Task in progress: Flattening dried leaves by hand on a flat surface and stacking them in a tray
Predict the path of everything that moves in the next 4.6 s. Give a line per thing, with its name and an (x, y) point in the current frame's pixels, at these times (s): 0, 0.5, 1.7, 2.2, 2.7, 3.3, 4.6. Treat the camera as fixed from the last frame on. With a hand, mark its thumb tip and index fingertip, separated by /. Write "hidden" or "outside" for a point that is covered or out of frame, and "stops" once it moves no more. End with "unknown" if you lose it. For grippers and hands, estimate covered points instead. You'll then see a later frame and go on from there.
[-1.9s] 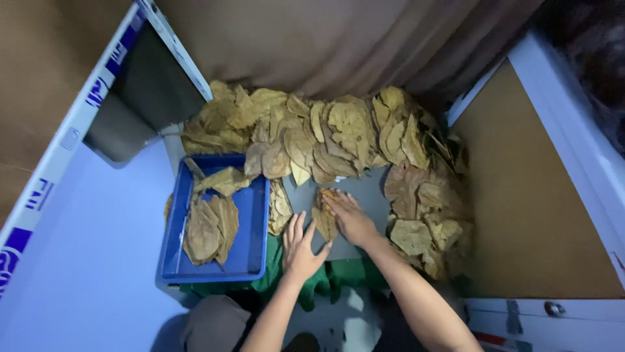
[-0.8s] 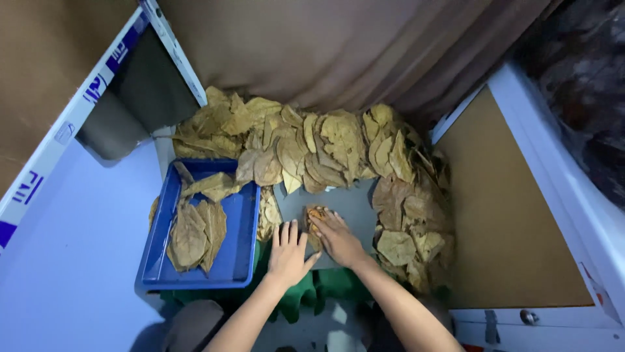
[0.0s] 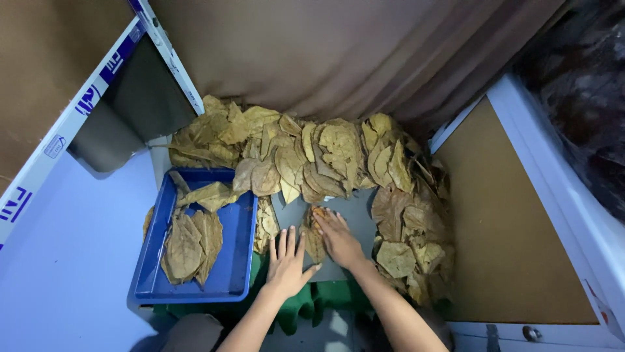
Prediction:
stained orange cloth: (318, 216) (311, 230) (303, 245) (314, 217) (313, 213) (310, 217) (319, 216)
right hand: (322, 233)/(314, 214) (314, 245)/(306, 227) (312, 261)/(298, 242) (327, 236)/(310, 212) (322, 230)/(309, 208) (324, 239)/(306, 212) (332, 235)/(315, 209)

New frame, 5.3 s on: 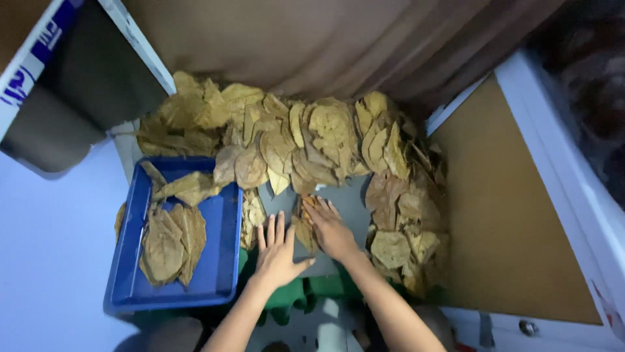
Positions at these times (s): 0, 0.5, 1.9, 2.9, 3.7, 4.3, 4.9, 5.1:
stained orange cloth: (309, 207) (300, 215) (319, 196) (293, 236) (298, 222) (294, 230) (297, 233) (302, 212)
right hand: (311, 223)/(306, 204) (307, 229)/(291, 211) (329, 216)/(317, 191) (299, 253)/(289, 233) (307, 243)/(293, 219) (301, 250)/(289, 227) (300, 254)/(291, 231) (304, 231)/(296, 211)

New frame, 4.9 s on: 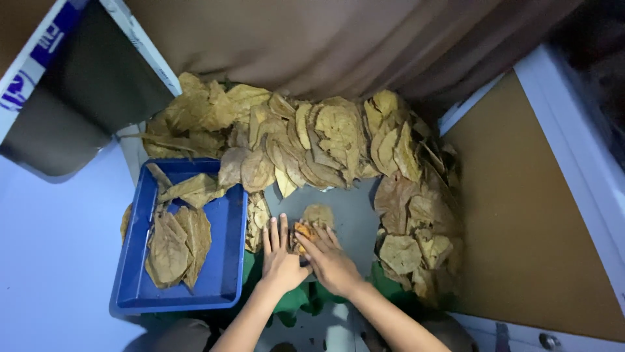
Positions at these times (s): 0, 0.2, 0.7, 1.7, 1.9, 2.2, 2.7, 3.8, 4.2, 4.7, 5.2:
olive-tan dried leaf: (317, 222) (315, 232) (319, 222) (316, 232) (315, 232) (313, 234) (318, 219) (318, 223) (316, 231) (314, 235) (317, 226)
stained orange cloth: (303, 236) (308, 214) (303, 238) (323, 200) (319, 210) (311, 214) (302, 227) (296, 238) (328, 199) (316, 205) (306, 223)
left hand: (311, 259)/(304, 222) (324, 263)/(301, 222) (311, 264)/(301, 225) (325, 261)/(301, 220) (325, 260)/(302, 218) (326, 260)/(302, 225) (319, 263)/(299, 234) (310, 262)/(302, 224) (324, 262)/(302, 220) (325, 262)/(302, 222) (322, 263)/(301, 233)
right hand: (306, 257)/(296, 234) (310, 233)/(302, 212) (307, 256)/(299, 233) (330, 223)/(315, 197) (323, 224)/(313, 202) (316, 233)/(303, 211) (307, 244)/(296, 229) (295, 264)/(290, 236) (338, 219)/(326, 194) (324, 226)/(311, 203) (316, 243)/(301, 221)

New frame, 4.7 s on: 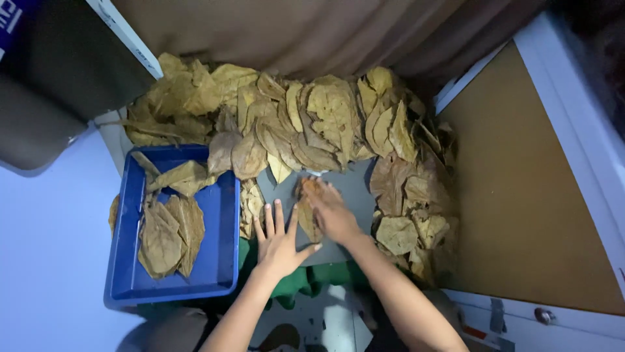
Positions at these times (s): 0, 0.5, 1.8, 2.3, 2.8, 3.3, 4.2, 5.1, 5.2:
olive-tan dried leaf: (309, 219) (312, 210) (306, 210) (308, 209) (302, 214) (219, 232) (163, 238) stops
stained orange cloth: (310, 189) (300, 208) (331, 183) (334, 183) (343, 194) stops
rounded pinkish-brown dried leaf: (249, 156) (249, 156) (249, 156) (249, 156) (249, 156) (249, 156) (249, 156) (236, 158) (235, 161)
left hand: (320, 246)/(297, 207) (318, 247)/(296, 217) (314, 240)/(289, 204) (312, 235)/(289, 203) (285, 231)/(290, 197) (195, 243)/(213, 215) (205, 221)/(199, 195) (251, 178)/(237, 146) (249, 179)/(234, 145)
right hand: (319, 210)/(305, 187) (311, 227)/(295, 206) (323, 215)/(326, 183) (323, 215)/(325, 180) (320, 216)/(303, 196) (235, 228)/(208, 218) (285, 185)/(280, 156) (259, 165)/(242, 138) (264, 165)/(243, 139)

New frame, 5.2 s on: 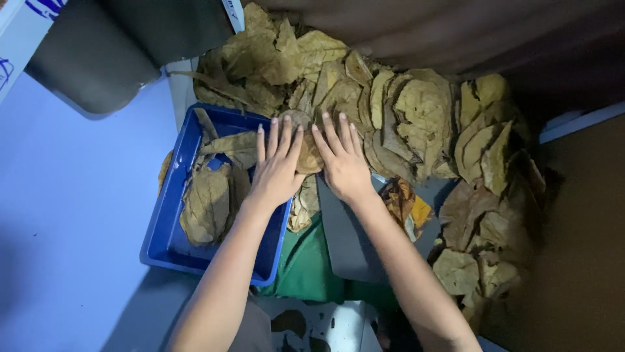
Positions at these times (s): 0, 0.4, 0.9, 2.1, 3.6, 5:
stained orange cloth: (405, 206) (405, 206) (405, 206) (389, 210) (381, 250) (369, 248)
rounded pinkish-brown dried leaf: (309, 153) (353, 251) (377, 253) (378, 249) (383, 264) (372, 258)
left hand: (306, 167)/(301, 128) (326, 206)/(329, 172) (366, 262)/(364, 221) (365, 263)/(366, 221) (365, 263)/(358, 227) (361, 266)/(355, 228)
right hand: (327, 158)/(313, 124) (368, 248)/(347, 221) (387, 254)/(375, 224) (394, 227)/(387, 201) (385, 267)/(376, 237) (374, 262)/(369, 234)

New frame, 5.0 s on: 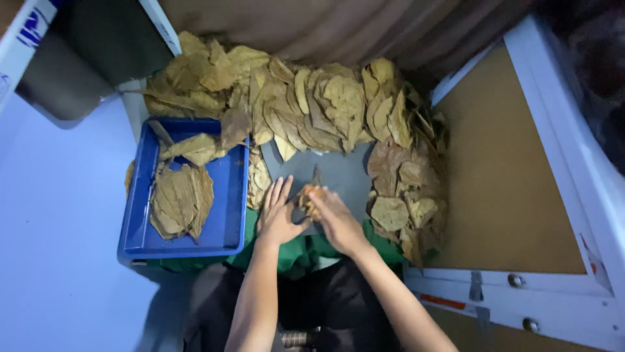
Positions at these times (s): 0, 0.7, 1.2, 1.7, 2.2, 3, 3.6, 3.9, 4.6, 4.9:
stained orange cloth: (311, 200) (317, 179) (308, 202) (307, 187) (328, 170) (307, 196) (306, 192) (316, 172) (317, 169) (302, 196)
right hand: (319, 213)/(309, 190) (321, 192)/(318, 170) (316, 216)/(303, 198) (312, 203)/(304, 179) (334, 186)/(326, 160) (305, 211)/(296, 191) (305, 206)/(299, 185) (316, 189)/(305, 166) (322, 186)/(311, 163) (301, 210)/(294, 188)

